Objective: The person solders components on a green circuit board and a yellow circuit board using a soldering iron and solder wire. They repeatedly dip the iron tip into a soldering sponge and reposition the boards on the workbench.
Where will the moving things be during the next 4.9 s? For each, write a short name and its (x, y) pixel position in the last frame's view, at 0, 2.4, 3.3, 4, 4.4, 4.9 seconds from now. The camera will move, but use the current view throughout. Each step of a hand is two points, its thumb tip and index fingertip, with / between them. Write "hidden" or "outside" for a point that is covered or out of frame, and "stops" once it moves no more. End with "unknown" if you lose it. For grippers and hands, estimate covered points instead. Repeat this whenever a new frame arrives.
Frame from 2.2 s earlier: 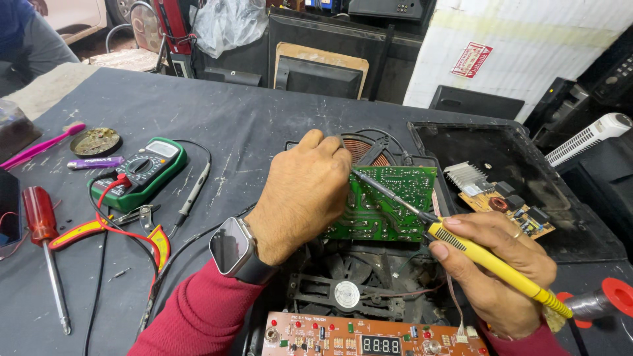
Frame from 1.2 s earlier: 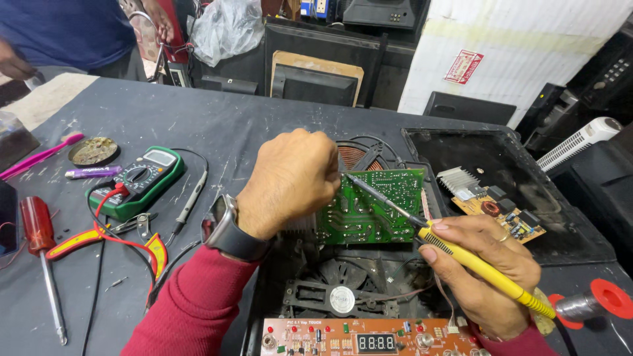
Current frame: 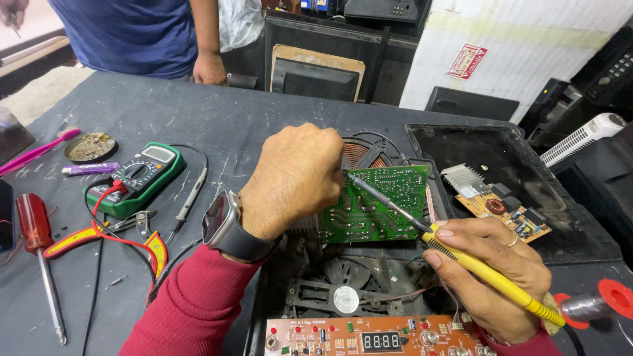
yellow soldering iron: (463, 259) (429, 160) (455, 177) stops
left hand: (328, 174)/(325, 170) (345, 163)/(347, 140) (335, 168)/(334, 167) (325, 169)/(327, 164) (326, 174)/(331, 168) (333, 160)/(336, 152)
right hand: (432, 256)/(443, 229) (401, 179)/(422, 133) (425, 181)/(443, 141) stops

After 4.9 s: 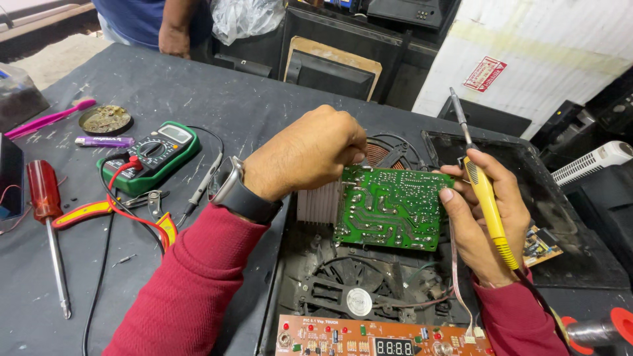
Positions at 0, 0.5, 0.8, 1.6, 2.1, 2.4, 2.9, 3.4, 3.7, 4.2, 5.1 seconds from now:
yellow soldering iron: (482, 190) (481, 188) (481, 189) (496, 235) (486, 225) (484, 225) (483, 219) (484, 228) (482, 234) (483, 237) (479, 250)
left hand: (357, 160)/(360, 152) (347, 167)/(350, 166) (347, 171)/(349, 165) (357, 164)/(362, 154) (356, 163)/(360, 155) (357, 163)/(363, 155) (364, 154)/(366, 142) (371, 162)/(363, 153) (372, 163)/(363, 151) (375, 160)/(363, 149) (353, 164)/(361, 162)
right hand: (446, 191)/(471, 153) (445, 192)/(472, 151) (443, 194)/(472, 151) (499, 235)/(490, 221) (484, 227)/(474, 212) (481, 224)/(472, 210) (479, 215)/(467, 204) (477, 227)/(471, 213) (472, 233)/(470, 213) (472, 235)/(470, 213) (459, 249)/(463, 220)

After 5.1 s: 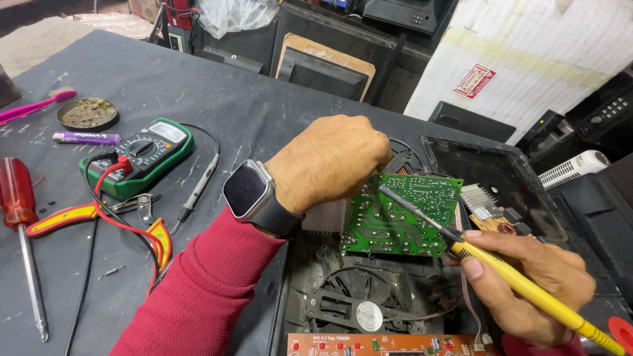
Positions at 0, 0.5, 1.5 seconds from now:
yellow soldering iron: (490, 263) (523, 280) hidden
green and yellow circuit board with heatsink: (401, 216) (399, 215) (379, 215)
left hand: (361, 170)/(369, 168) (361, 173)/(367, 168) (381, 165)/(376, 152)
right hand: (469, 261)/(474, 231) (520, 280)/(524, 253) unknown

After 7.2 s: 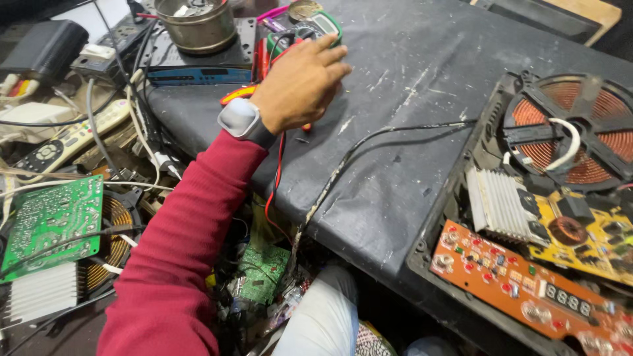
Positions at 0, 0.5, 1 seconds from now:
green multimeter: (305, 35) (298, 60) (298, 60)

